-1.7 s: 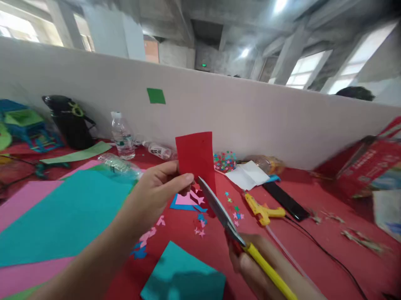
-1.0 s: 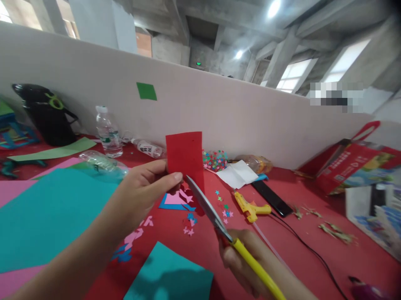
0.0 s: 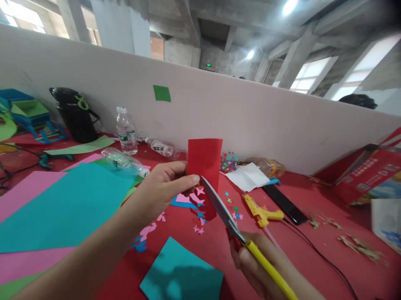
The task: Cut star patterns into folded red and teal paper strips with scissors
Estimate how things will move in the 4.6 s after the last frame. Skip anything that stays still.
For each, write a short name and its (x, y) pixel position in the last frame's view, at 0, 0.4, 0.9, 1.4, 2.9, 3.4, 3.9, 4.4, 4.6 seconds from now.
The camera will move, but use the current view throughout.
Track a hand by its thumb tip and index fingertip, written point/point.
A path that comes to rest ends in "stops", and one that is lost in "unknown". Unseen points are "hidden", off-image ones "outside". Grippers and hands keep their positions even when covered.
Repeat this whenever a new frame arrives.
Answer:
yellow and red handled scissors: (240, 238) (241, 236) (242, 234) (240, 233) (245, 232) (237, 237) (241, 237) stops
left hand: (199, 177)/(202, 184) (202, 176)/(203, 186) (198, 172)/(197, 183) (203, 174)/(204, 182) (199, 173)/(199, 181) (200, 171)/(203, 175) (199, 175)/(198, 184) (199, 171)/(196, 183) (198, 172)/(189, 188)
right hand: (239, 245)/(241, 263) (227, 244)/(241, 265) (242, 243)/(245, 264) (241, 241)/(235, 264) (247, 241)/(247, 263) (232, 246)/(234, 267) (236, 246)/(240, 264) (237, 243)/(243, 267) (238, 249)/(243, 266)

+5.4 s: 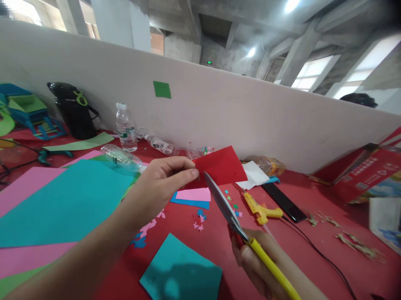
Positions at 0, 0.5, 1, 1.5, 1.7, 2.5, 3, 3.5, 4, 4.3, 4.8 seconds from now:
red paper strip with star cutouts: (214, 170) (212, 174) (211, 174) (211, 171) (214, 168) (217, 173) (216, 173) (216, 173) (215, 173) (217, 177) (215, 187)
left hand: (196, 171)/(196, 176) (197, 174)/(189, 186) (196, 173)/(188, 185) (200, 172)/(199, 177) (201, 171)/(202, 175) (206, 176)/(204, 185) (208, 176)/(206, 186) (207, 176)/(205, 186) (206, 175)/(206, 184) (210, 180)/(209, 190) (211, 182)/(211, 186)
right hand: (240, 243)/(245, 262) (226, 248)/(245, 258) (225, 252)/(246, 260) (240, 254)/(243, 265) (243, 249)/(243, 262) (240, 241)/(239, 261) (236, 244)/(233, 267) (231, 241)/(236, 263) (236, 242)/(238, 263) (236, 240)/(238, 259) (233, 238)/(241, 257)

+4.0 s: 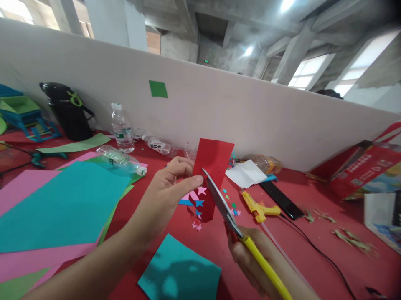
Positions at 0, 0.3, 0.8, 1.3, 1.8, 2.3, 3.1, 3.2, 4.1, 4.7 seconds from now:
yellow and red handled scissors: (237, 232) (238, 231) (239, 228) (235, 224) (256, 200) (241, 209) (246, 209) (242, 216) (240, 230) (242, 231)
red paper strip with star cutouts: (212, 172) (214, 177) (212, 186) (210, 192) (197, 261) (195, 275) stops
small red paper star: hidden hidden hidden hidden hidden (227, 231) (210, 181) (202, 172) (194, 167) (204, 175)
left hand: (203, 175)/(203, 184) (207, 179)/(206, 189) (208, 181)/(207, 185) (212, 186)/(209, 192) (206, 240)/(210, 238) (228, 239)/(227, 243) (210, 181)/(210, 190) (199, 170)/(200, 177) (191, 165)/(193, 172) (202, 176)/(203, 188)
right hand: (233, 241)/(236, 262) (233, 239)/(236, 258) (230, 237)/(238, 256) (227, 230)/(235, 256) (247, 206)/(247, 229) (228, 225)/(233, 229) (236, 229)/(239, 240) (231, 239)/(235, 245) (230, 247)/(240, 257) (231, 249)/(243, 261)

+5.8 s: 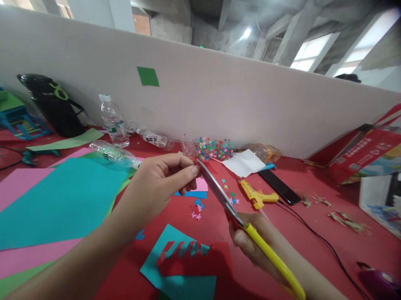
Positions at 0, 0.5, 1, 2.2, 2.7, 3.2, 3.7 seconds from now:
right hand: (228, 234)/(241, 245) (228, 233)/(241, 245) (225, 233)/(241, 243) (231, 233)/(241, 246) (230, 232)/(231, 254) (225, 230)/(229, 257) (226, 232)/(235, 253)

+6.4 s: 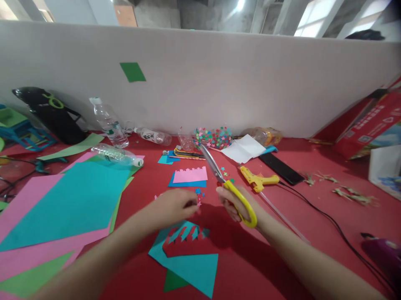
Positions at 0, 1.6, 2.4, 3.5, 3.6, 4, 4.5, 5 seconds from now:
yellow and red handled scissors: (224, 182) (222, 188) (252, 187) (227, 232) (226, 232) (224, 237) (222, 240) (222, 242)
red paper strip with star cutouts: (192, 245) (205, 248) (203, 200) (144, 208) (145, 204) (143, 200) (146, 198) (148, 197)
left hand: (196, 208)/(194, 212) (206, 245)/(210, 232) (205, 225)/(210, 218) (182, 206)/(188, 217) (183, 206)/(189, 218) (181, 206)/(186, 222) (183, 209)/(185, 231) (182, 209)/(184, 230)
right hand: (217, 188)/(224, 202) (211, 204)/(219, 206) (227, 203)/(230, 205) (221, 254)/(238, 253) (221, 255)/(238, 254) (219, 252)/(237, 260) (219, 256)/(239, 267) (215, 254)/(230, 271)

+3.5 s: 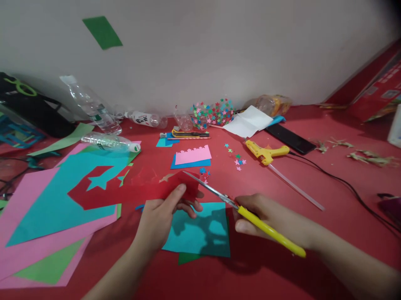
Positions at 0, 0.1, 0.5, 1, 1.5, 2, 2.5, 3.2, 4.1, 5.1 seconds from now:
yellow and red handled scissors: (236, 206) (235, 206) (234, 211) (232, 214) (232, 216) (231, 216) (230, 215) (231, 214) (229, 224) (228, 221)
red paper strip with star cutouts: (137, 190) (137, 184) (136, 179) (142, 176) (143, 175) (144, 176) (145, 176) (147, 182) (141, 214) (141, 213)
left hand: (185, 185)/(193, 196) (186, 185)/(194, 196) (184, 185)/(191, 201) (186, 188)/(191, 210) (185, 188)/(190, 209) (186, 188)/(190, 208) (186, 187)/(190, 208) (176, 184)/(176, 190) (179, 190)/(188, 211) (182, 187)/(187, 215)
right hand: (232, 228)/(249, 224) (232, 229)/(249, 226) (230, 226)/(248, 232) (231, 231)/(252, 238) (226, 229)/(243, 243) (225, 229)/(243, 240) (225, 228)/(243, 238) (227, 232)/(246, 234) (226, 238)/(233, 261) (223, 236)/(243, 253)

